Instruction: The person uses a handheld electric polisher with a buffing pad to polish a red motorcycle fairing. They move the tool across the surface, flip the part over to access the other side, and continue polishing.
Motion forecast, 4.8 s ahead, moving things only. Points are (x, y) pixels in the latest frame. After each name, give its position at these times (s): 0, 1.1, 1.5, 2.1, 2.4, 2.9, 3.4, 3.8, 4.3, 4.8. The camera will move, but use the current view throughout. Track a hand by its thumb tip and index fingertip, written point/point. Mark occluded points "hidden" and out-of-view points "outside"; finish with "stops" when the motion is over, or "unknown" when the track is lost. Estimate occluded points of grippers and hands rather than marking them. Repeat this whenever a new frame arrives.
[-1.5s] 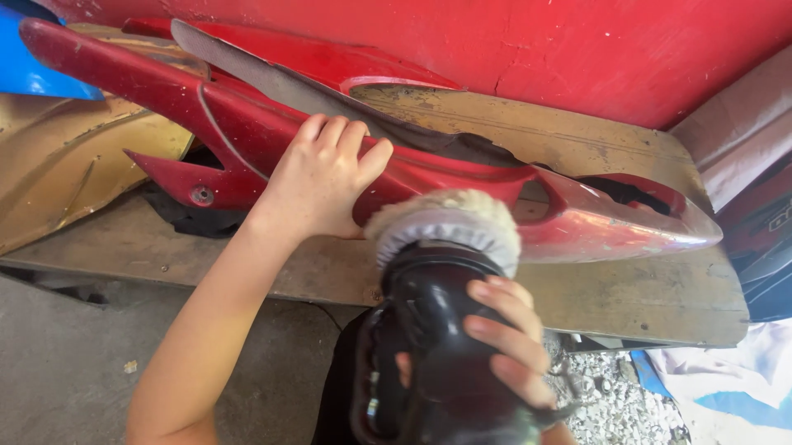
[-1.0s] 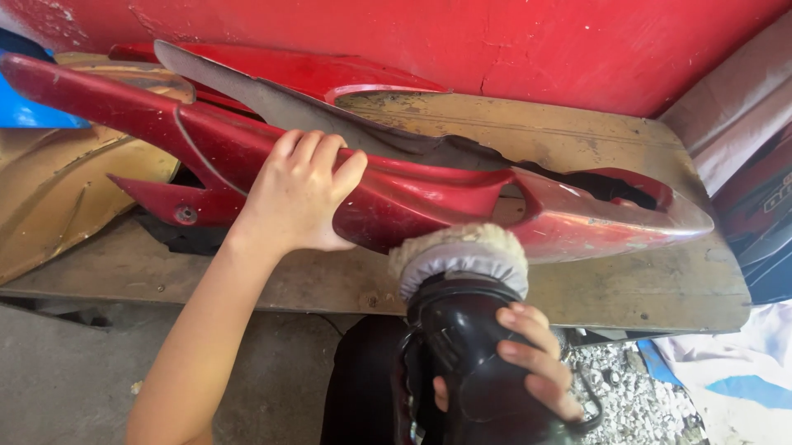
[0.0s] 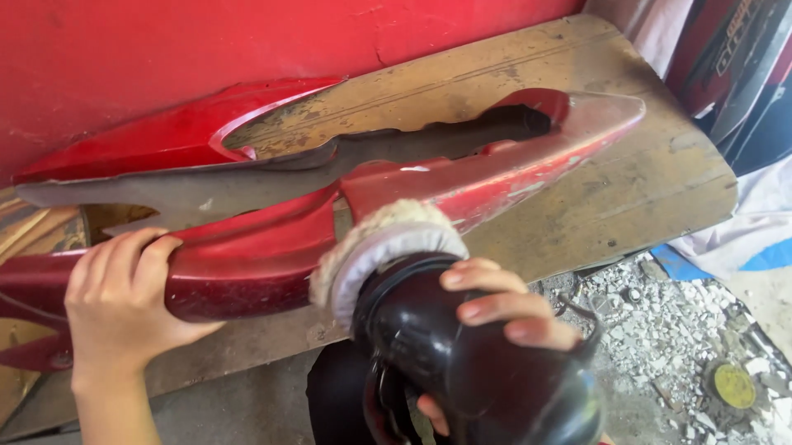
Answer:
black electric polisher with wool pad: (445, 334) (633, 263) (604, 277) (624, 266) (661, 237) (662, 252) (671, 252) (659, 248) (693, 226) (698, 233)
dark red U-shaped motorcycle fairing: (297, 229) (316, 232) (313, 222) (301, 238) (301, 242) (303, 258) (302, 257) (286, 253) (275, 269) (283, 266)
left hand: (224, 303)/(167, 248) (216, 303)/(161, 258) (212, 298)/(163, 248) (188, 312)/(144, 263) (180, 315)/(140, 280) (131, 309)/(129, 292) (132, 312)/(127, 292) (113, 305)/(117, 292) (112, 306)/(116, 294) (124, 309)/(121, 294)
right hand: (431, 393)/(543, 322) (614, 294)/(690, 254) (567, 313)/(654, 272) (605, 302)/(687, 261) (666, 272)/(747, 226) (656, 281)/(726, 241) (684, 268)/(760, 241) (673, 275)/(749, 239) (715, 241)/(764, 216) (724, 250)/(772, 221)

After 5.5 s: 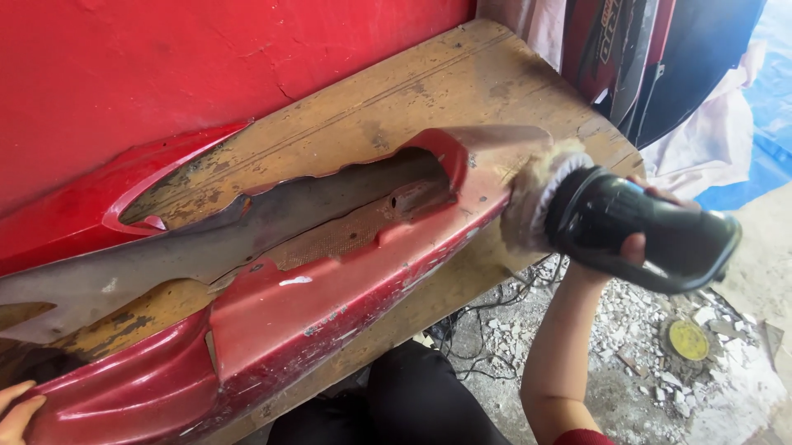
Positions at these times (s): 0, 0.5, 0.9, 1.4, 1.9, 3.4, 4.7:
black electric polisher with wool pad: (616, 222) (607, 239) (599, 218) (576, 220) (522, 224) (339, 285) (374, 275)
dark red U-shaped motorcycle fairing: (241, 315) (244, 314) (261, 309) (268, 319) (253, 345) (267, 350) (323, 297)
left hand: (44, 414)/(43, 398) (51, 408)/(46, 397) (123, 425)/(47, 406) (152, 431)/(67, 399) (162, 427)/(89, 403) (143, 412)/(133, 406) (288, 367)/(226, 311)
right hand: (638, 238)/(685, 199) (617, 255)/(686, 195) (609, 216)/(668, 165) (588, 209)/(628, 161) (543, 219)/(554, 158) (333, 311)/(334, 212) (356, 289)/(379, 227)

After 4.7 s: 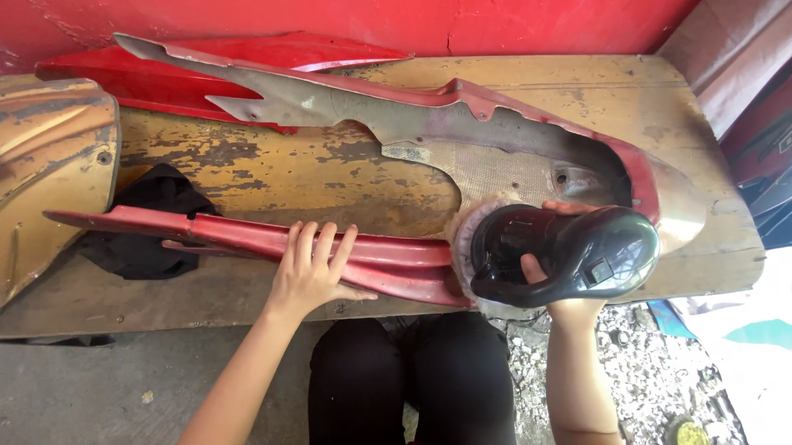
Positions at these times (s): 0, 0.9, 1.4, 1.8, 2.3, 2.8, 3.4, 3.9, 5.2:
black electric polisher with wool pad: (551, 253) (530, 244) (492, 254) (481, 278) (443, 275) (389, 274) (395, 281) (552, 298) (715, 271)
dark red U-shaped motorcycle fairing: (427, 253) (431, 237) (437, 176) (437, 176) (437, 176) (437, 176) (437, 176) (437, 176) (444, 244)
left hand: (375, 301)/(351, 226) (422, 290)/(384, 212) (483, 294)/(464, 268) (460, 323)/(441, 291) (420, 334)/(404, 298) (370, 340)/(356, 305) (361, 354)/(349, 318) (387, 324)/(392, 262) (423, 286)/(375, 261)
right hand: (522, 258)/(581, 213) (497, 242)/(563, 209) (468, 255)/(529, 215) (446, 299)/(505, 248) (407, 301)/(462, 241) (374, 293)/(431, 223) (372, 297)/(444, 237) (520, 309)/(601, 273) (782, 274)/(734, 274)

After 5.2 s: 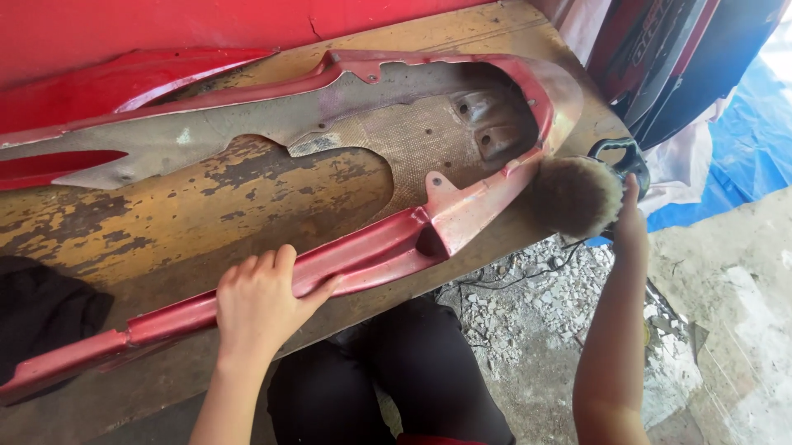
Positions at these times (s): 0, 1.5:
left hand: (340, 283)/(282, 275) (318, 307)/(271, 292)
right hand: (636, 176)/(606, 186) (593, 170)/(609, 163)

